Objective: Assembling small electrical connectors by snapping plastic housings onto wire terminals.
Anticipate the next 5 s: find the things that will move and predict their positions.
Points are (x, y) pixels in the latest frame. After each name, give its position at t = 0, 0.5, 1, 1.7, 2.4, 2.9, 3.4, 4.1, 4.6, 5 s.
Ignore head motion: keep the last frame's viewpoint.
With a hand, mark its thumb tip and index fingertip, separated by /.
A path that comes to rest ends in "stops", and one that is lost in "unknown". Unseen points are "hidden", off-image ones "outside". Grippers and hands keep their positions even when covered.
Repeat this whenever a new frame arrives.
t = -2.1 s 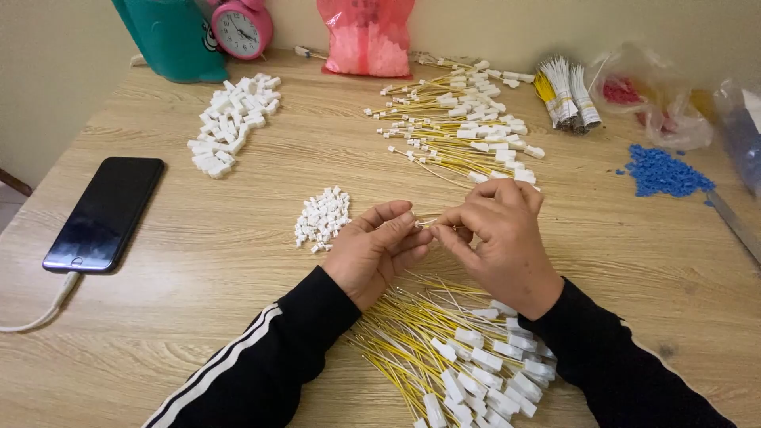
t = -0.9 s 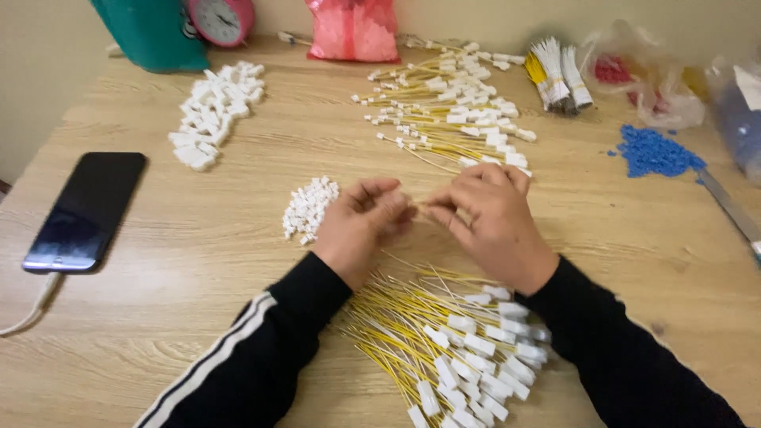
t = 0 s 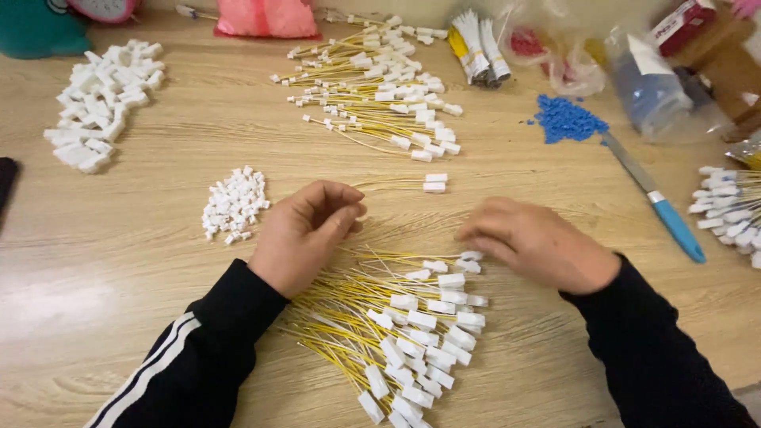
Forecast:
yellow-white wire pair with plug: (401, 188) (401, 188) (401, 188) (401, 188) (401, 188) (358, 186) (372, 148) stops
yellow-white wire pair with plug: (422, 256) (429, 230) (404, 203) (398, 206) (357, 210) (370, 193) (365, 190) (355, 195) stops
left hand: (358, 213)/(364, 197) (357, 217)/(363, 200) (352, 210)/(343, 169) (342, 216)/(345, 213) (355, 213)/(356, 205) (249, 188)/(252, 176) (270, 204)/(267, 197) (339, 212)/(337, 191) (347, 211)/(346, 190) (347, 213)/(345, 191)
right hand: (469, 245)/(458, 243) (473, 229)/(465, 227) (465, 206)/(453, 201) (456, 202)/(440, 204) (359, 214)/(354, 215) (375, 197)/(374, 191) (369, 192)/(365, 187) (365, 198)/(356, 193) stops

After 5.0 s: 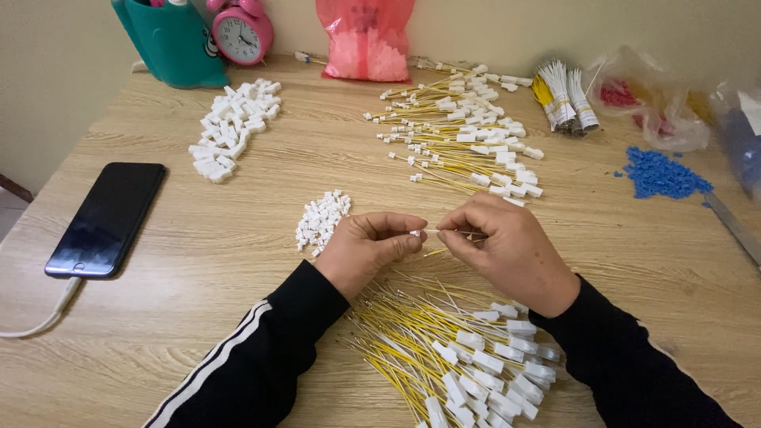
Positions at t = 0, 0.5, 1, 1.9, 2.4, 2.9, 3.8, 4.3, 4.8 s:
yellow-white wire pair with plug: (436, 231) (438, 231) (439, 231) (438, 239) (432, 232) (427, 237) (432, 233) (436, 228) (441, 211)
left hand: (423, 245)/(422, 224) (423, 245)/(422, 224) (420, 236)/(425, 220) (423, 239)/(424, 211) (408, 227)/(412, 206) (411, 232)/(412, 208) (414, 237)/(415, 210) (420, 238)/(419, 210) (402, 219)/(405, 203)
right hand: (443, 233)/(440, 231) (445, 231)/(441, 231) (444, 231)/(442, 232) (439, 236)/(434, 239) (434, 244)/(431, 247) (433, 239)/(428, 234) (437, 232)/(442, 239) (432, 235)/(439, 240) (500, 299)/(495, 291)

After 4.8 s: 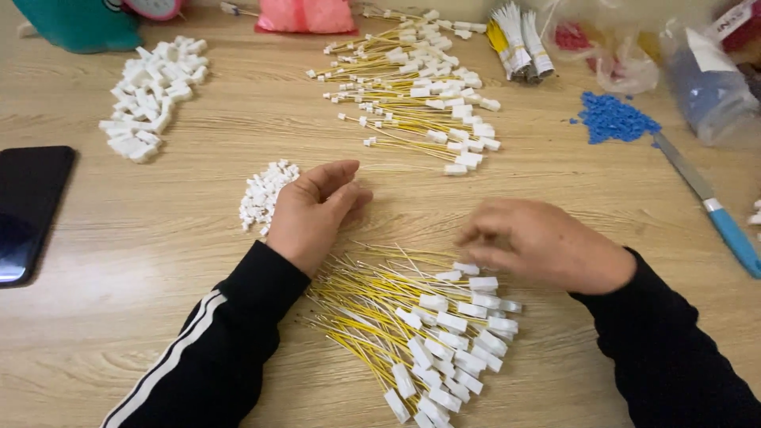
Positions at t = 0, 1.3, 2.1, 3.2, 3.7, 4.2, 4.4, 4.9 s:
yellow-white wire pair with plug: (416, 259) (434, 195) (383, 204) (386, 197) (385, 204) (386, 204) (389, 201) (389, 196)
left hand: (356, 186)/(359, 168) (385, 212)/(386, 224) (379, 207)/(376, 204) (296, 197)/(293, 191) (319, 202)/(319, 191) (339, 190)/(341, 181) (357, 191)/(366, 176) (359, 181)/(370, 183)
right hand: (463, 260)/(458, 251) (482, 195)/(478, 180) (389, 207)/(373, 201) (397, 201)/(393, 197) (394, 208)/(389, 204) (396, 205)/(392, 201) (398, 205)/(392, 201) (397, 197)/(392, 199)

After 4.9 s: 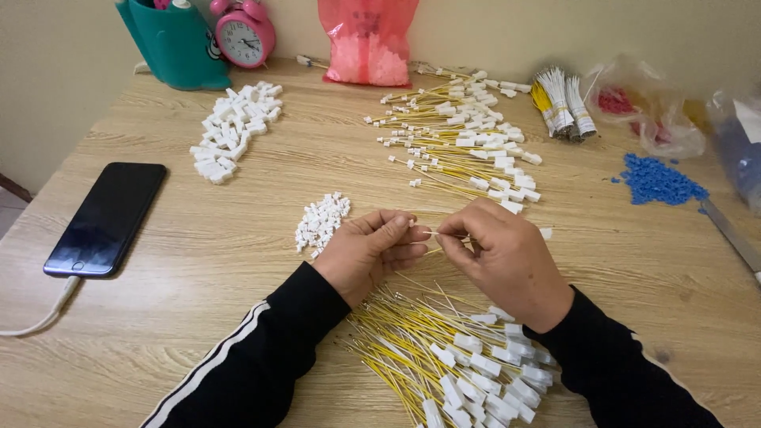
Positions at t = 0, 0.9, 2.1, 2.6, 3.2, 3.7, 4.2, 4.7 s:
left hand: (407, 218)/(416, 221) (414, 224)/(425, 230) (416, 226)/(424, 234) (413, 224)/(422, 230) (406, 219)/(415, 225) (412, 224)/(422, 231) stops
right hand: (443, 236)/(438, 237) (447, 230)/(444, 235) (444, 234)/(442, 242) (436, 232)/(428, 234) (430, 249)/(433, 247) (443, 232)/(444, 239) (441, 231)/(444, 241) (432, 232)/(437, 240)

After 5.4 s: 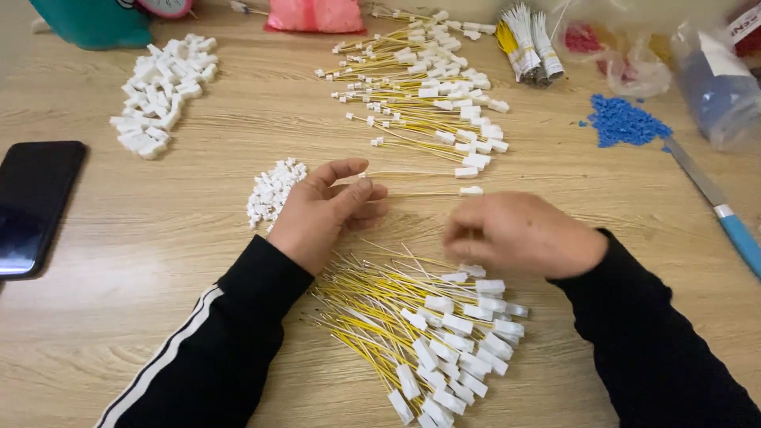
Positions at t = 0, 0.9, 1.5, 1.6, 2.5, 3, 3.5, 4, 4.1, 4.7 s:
yellow-white wire pair with plug: (422, 262) (413, 194) (421, 194) (422, 195) (385, 198) (384, 210) (385, 206) (393, 199) stops
left hand: (370, 182)/(365, 168) (356, 167)/(360, 153) (366, 189)/(375, 191) (367, 187)/(377, 190) (381, 198)/(377, 186) (322, 197)/(320, 185) (343, 195)/(341, 184) (371, 189)/(375, 177) (369, 188)/(375, 176) (378, 193)/(380, 185)
right hand: (445, 253)/(450, 244) (466, 205)/(462, 202) (472, 203)/(476, 197) (473, 203)/(474, 192) (392, 201)/(386, 200) (392, 217)/(387, 214) (395, 207)/(390, 203) (403, 200)/(397, 198) stops

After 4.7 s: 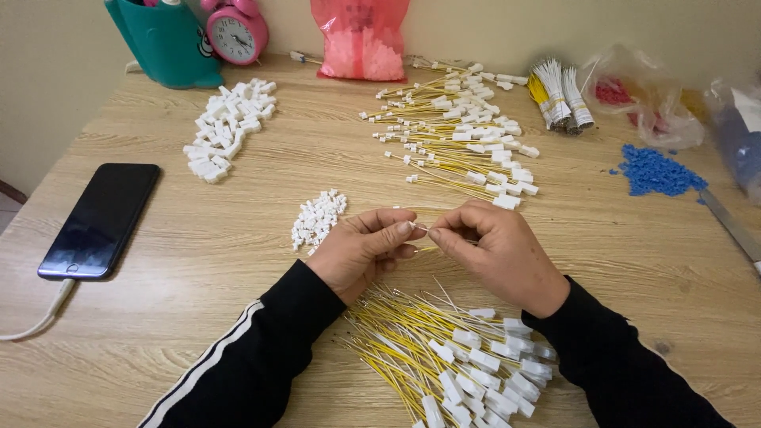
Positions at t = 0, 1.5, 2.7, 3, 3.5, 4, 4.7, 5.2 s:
yellow-white wire pair with plug: (429, 232) (425, 230) (431, 230) (431, 230) (430, 230) (430, 229) (459, 231) (459, 231)
left hand: (413, 226)/(414, 219) (406, 217)/(408, 208) (411, 223)/(413, 211) (411, 224)/(413, 213) (414, 226)/(412, 210) (411, 218)/(407, 203) (441, 261)/(449, 243) (441, 269)/(447, 258)
right hand: (438, 234)/(433, 233) (433, 234)/(433, 238) (437, 227)/(442, 237) (434, 227)/(439, 236) (434, 228)/(439, 233) (442, 228)/(437, 225) (489, 304)/(495, 295) (512, 348)/(507, 328)

